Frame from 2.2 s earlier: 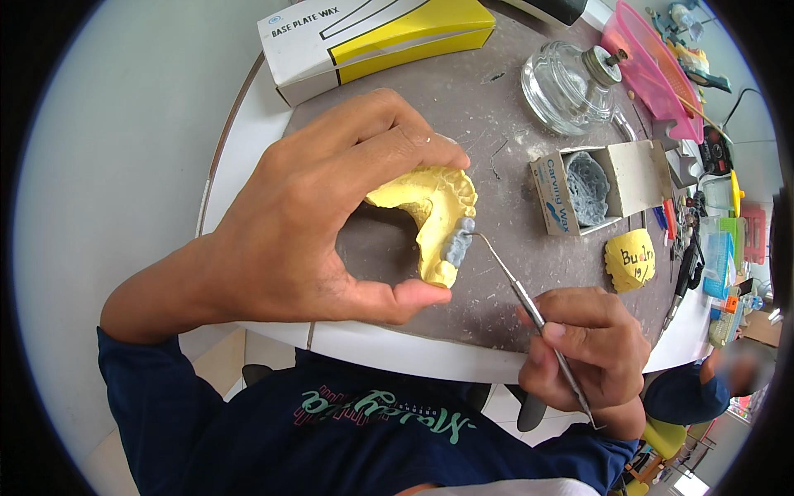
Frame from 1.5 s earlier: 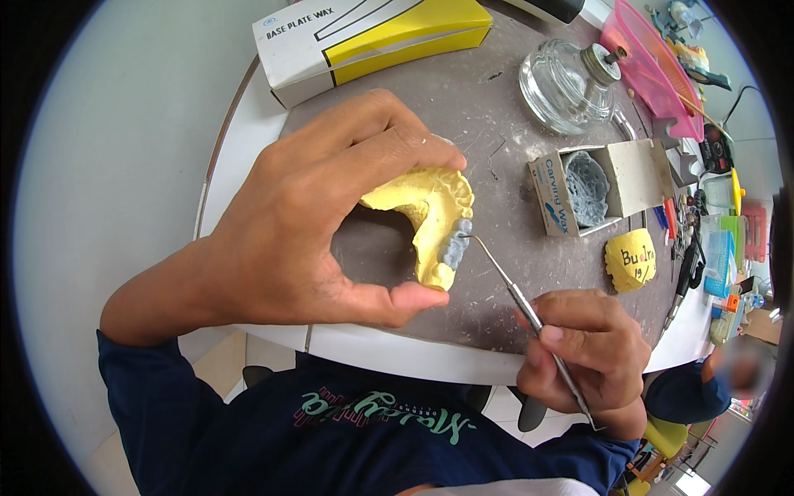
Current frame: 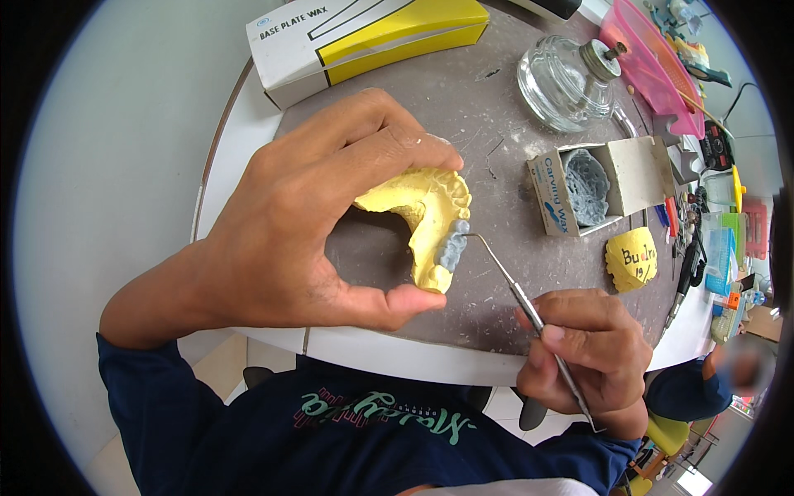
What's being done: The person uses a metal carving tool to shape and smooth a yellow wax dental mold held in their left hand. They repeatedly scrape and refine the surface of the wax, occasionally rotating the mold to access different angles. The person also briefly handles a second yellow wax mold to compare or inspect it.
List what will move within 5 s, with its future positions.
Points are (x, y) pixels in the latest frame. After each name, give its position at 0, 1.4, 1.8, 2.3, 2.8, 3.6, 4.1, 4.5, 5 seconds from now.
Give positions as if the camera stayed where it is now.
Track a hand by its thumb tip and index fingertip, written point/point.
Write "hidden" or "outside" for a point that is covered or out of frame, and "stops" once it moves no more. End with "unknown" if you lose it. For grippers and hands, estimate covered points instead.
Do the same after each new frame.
yellow dental cast with grey wax teeth: hidden (415, 220) (416, 221) (378, 229) (387, 261) (384, 259) (380, 259) (397, 246) (402, 248)
metal carving tool: (542, 329) (703, 164) (697, 161) (681, 243) (539, 335) (525, 333) (522, 337) (702, 172) (694, 152)
right hand: (512, 340)/(545, 326) (695, 141)/(689, 126) (687, 148)/(685, 135) (654, 267)/(679, 232) (510, 346)/(542, 337) (504, 333)/(528, 330) (503, 340)/(527, 335) (702, 182)/(701, 167) (685, 139)/(683, 123)

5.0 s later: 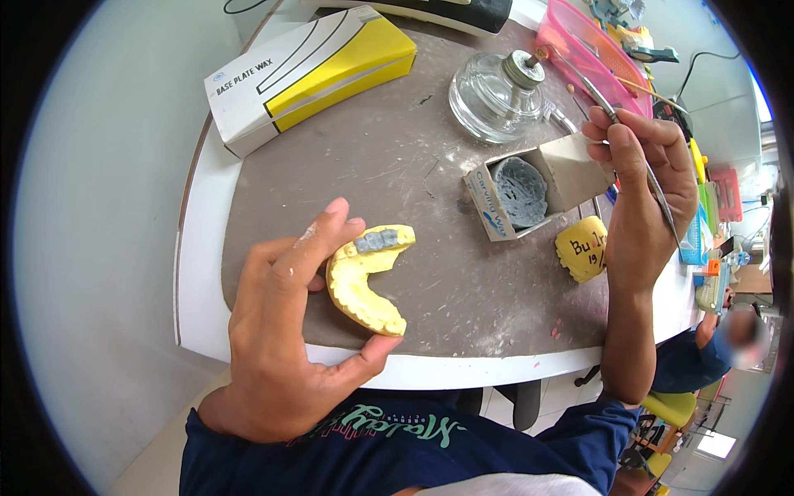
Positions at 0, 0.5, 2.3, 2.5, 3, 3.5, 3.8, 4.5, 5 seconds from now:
yellow dental cast with grey wax teeth: (357, 273) (389, 284) (409, 302) stops
metal carving tool: (630, 139) (632, 137) (601, 262) (602, 256) (607, 249) (655, 147) (593, 311) (490, 344) (487, 343)
left hand: (378, 335)/(344, 202) (419, 335)/(379, 216) (386, 319)/(380, 231) (388, 319)/(383, 231) (387, 318)/(382, 230) (397, 326)/(373, 228) (403, 320)/(384, 227) stops
right hand: (618, 129)/(616, 114) (626, 133)/(615, 108) (569, 242)/(583, 243) (573, 235)/(587, 237) (580, 223)/(591, 230) (637, 119)/(631, 114) (576, 323)/(607, 286) (474, 349)/(493, 341) (469, 348)/(490, 340)

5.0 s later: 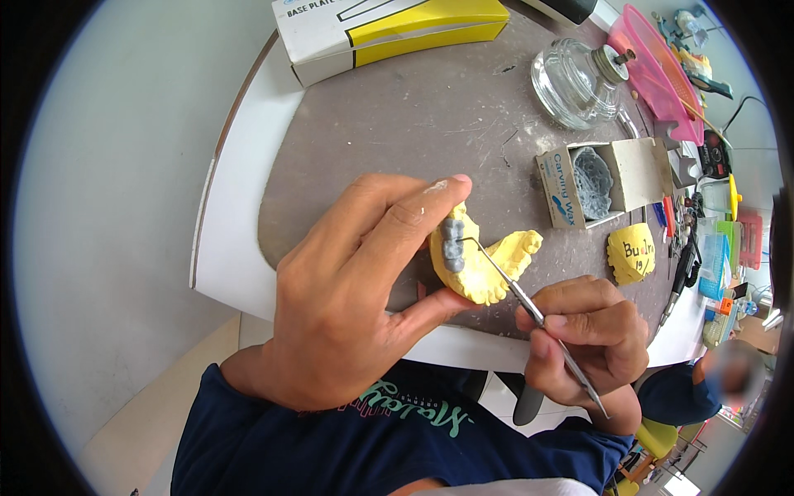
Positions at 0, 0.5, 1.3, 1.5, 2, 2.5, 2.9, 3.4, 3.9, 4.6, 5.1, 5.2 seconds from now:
yellow dental cast with grey wax teeth: (479, 265) (476, 270) (476, 267) (478, 266) (478, 264) (478, 262) (470, 261) (466, 266) (469, 271) (446, 247) (450, 258) (452, 259)
metal carving tool: (543, 324) (541, 326) (543, 325) (543, 325) (540, 320) (541, 316) (633, 302) (699, 153) (700, 147) (570, 388) (512, 375) (510, 375)
right hand: (521, 327)/(550, 320) (518, 330)/(549, 324) (521, 330)/(550, 325) (522, 328)/(550, 322) (514, 328)/(548, 317) (515, 326)/(548, 313) (610, 321)/(647, 291) (689, 127)/(683, 115) (692, 142)/(683, 116) (537, 393)/(587, 381) (490, 378)/(520, 377) (496, 379)/(519, 375)

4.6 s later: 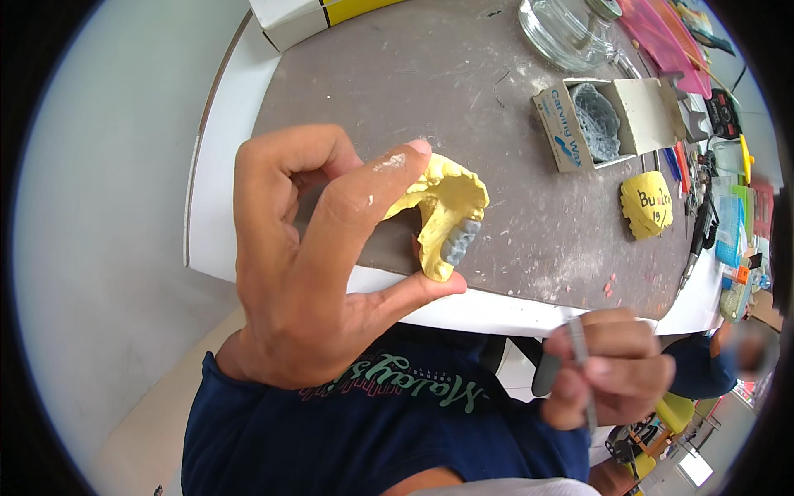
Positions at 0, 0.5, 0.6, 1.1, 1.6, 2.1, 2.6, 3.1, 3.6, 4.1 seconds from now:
yellow dental cast with grey wax teeth: (444, 211) (450, 223) (452, 224) (449, 223) (449, 221) (435, 204) (422, 172) (423, 164) (418, 161) (414, 164)
metal carving tool: (583, 366) (522, 349) (521, 349) (520, 348) (528, 347) (677, 320) (719, 128) (716, 115) (728, 181) (677, 236)
left hand: (458, 294)/(418, 151) (455, 303)/(420, 166) (454, 303)/(419, 167) (451, 303)/(417, 170) (453, 304)/(415, 166) (459, 293)/(397, 148) (395, 235)/(364, 117) (388, 228)/(380, 127) (380, 223)/(394, 200) (387, 230)/(386, 126)
right hand: (548, 369)/(601, 359) (499, 352)/(530, 352) (506, 353)/(529, 350) (505, 352)/(530, 348) (493, 349)/(536, 349) (660, 327)/(695, 308) (706, 94)/(700, 84) (704, 88)/(696, 77) (714, 151)/(711, 147) (650, 200)/(657, 205)

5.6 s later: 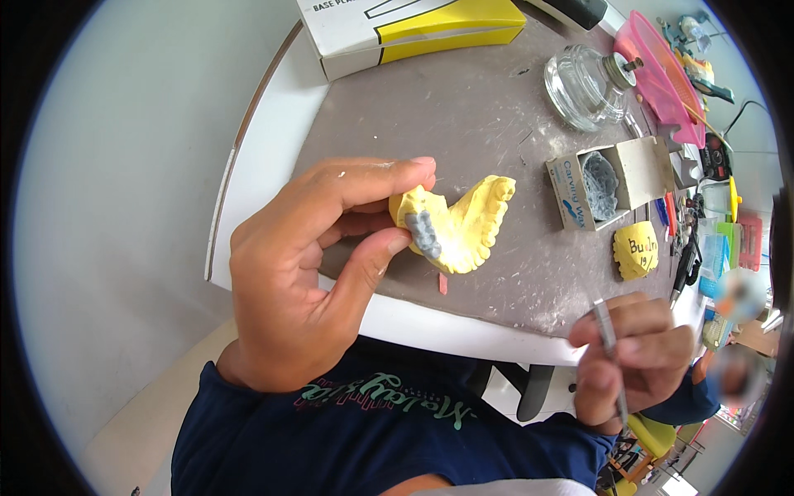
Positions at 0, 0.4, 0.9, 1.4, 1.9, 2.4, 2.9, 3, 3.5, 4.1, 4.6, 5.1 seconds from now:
yellow dental cast with grey wax teeth: (454, 231) (459, 225) (458, 226) (457, 226) (455, 225) (456, 225) (456, 226) (455, 226) (455, 226) (454, 215) (454, 211) (463, 201)
metal carving tool: (612, 353) (537, 333) (532, 326) (532, 322) (530, 320) (531, 324) (533, 319) (533, 319) (535, 322) (693, 316) (698, 300) (666, 263)
right hand: (583, 364)/(631, 337) (507, 345)/(541, 329) (506, 333)/(538, 323) (504, 330)/(537, 320) (502, 332)/(537, 318) (504, 334)/(538, 323) (505, 331)/(538, 316) (505, 331)/(538, 316) (508, 333)/(541, 318) (685, 322)/(703, 297) (696, 277)/(705, 267) (674, 245)/(674, 216)

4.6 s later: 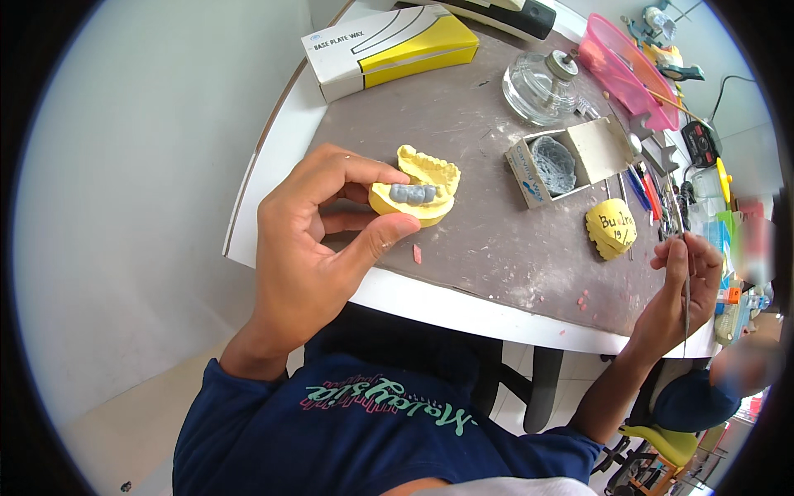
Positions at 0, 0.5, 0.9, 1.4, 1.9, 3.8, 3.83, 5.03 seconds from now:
yellow dental cast with grey wax teeth: (417, 190) (423, 181) (485, 154) (555, 154) (556, 176) (556, 170) (557, 170) (569, 213)
metal carving tool: (686, 267) (651, 243) hidden hidden hidden hidden hidden hidden
yellow dental cast with black handwriting: (610, 228) (610, 228) (610, 228) (653, 206) (601, 189) (590, 183) (590, 183) (608, 229)
left hand: (416, 221)/(402, 181) (411, 187)/(413, 150) (492, 105)/(488, 95) (552, 203)/(548, 97) (536, 240)/(558, 118) (572, 176)/(545, 113) (572, 176)/(545, 113) (522, 273)/(578, 159)
right hand: (679, 244)/(687, 232) (658, 225)/(651, 195) (613, 254)/(621, 200) (618, 268)/(660, 160) (569, 248)/(616, 148) (566, 232)/(608, 136) (567, 232)/(608, 136) (562, 269)/(627, 198)

